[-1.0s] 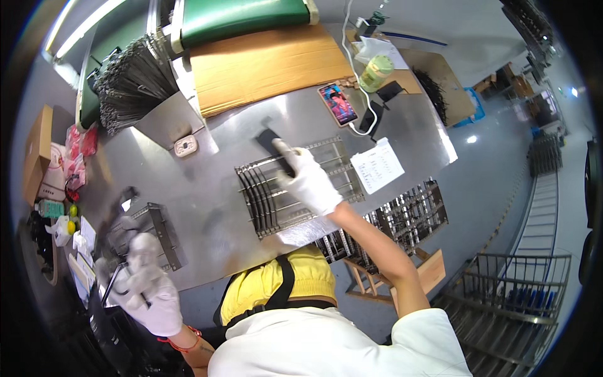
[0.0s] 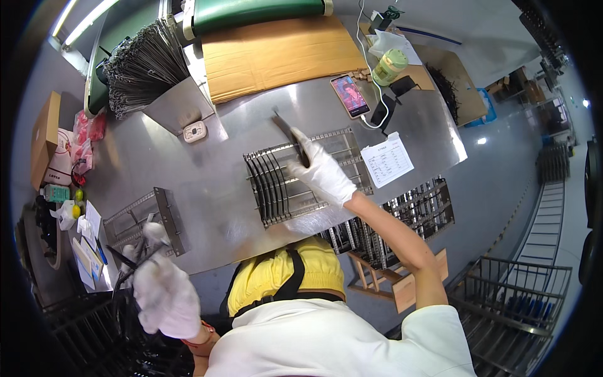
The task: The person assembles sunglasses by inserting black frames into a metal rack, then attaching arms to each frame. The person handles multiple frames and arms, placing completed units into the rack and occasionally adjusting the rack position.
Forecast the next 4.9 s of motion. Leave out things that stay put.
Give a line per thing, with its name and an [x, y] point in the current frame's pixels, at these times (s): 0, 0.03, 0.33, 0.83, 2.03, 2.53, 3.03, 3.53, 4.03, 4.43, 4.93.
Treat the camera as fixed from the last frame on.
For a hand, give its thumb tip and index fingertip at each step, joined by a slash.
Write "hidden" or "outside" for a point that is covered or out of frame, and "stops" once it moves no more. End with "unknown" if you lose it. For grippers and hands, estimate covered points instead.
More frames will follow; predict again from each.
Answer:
black sunglasses arm: [292, 138] [293, 145] [284, 165] hidden hidden hidden hidden hidden hidden hidden hidden
black sunglasses arm: [121, 287] [127, 287] [113, 258] [241, 176] hidden hidden hidden hidden hidden hidden hidden
black wire loop clip: [134, 261] [131, 256] [125, 233] [207, 217] [180, 190] [106, 145] hidden hidden hidden hidden hidden
wire clip holding two dark sunglasses pieces: hidden hidden hidden hidden [115, 66] [115, 66] [139, 96] [167, 95] [86, 132] [38, 178] [56, 262]
left hand: [143, 254]/[164, 234] [129, 256]/[143, 229] [99, 244]/[115, 199] [220, 217]/[215, 193] [185, 193]/[175, 178] [110, 148]/[104, 139] [126, 99]/[121, 98] [158, 96]/[164, 89] [91, 147]/[93, 145] [52, 214]/[51, 207] [63, 268]/[69, 261]
right hand: [283, 173]/[281, 152] [292, 165]/[296, 145] [279, 183]/[290, 168] [275, 196]/[253, 175] [296, 175]/[310, 161] [201, 241]/[193, 220] [176, 271]/[174, 250] [158, 262]/[158, 246] [161, 264]/[152, 250] [141, 272]/[130, 261] [171, 278]/[159, 267]

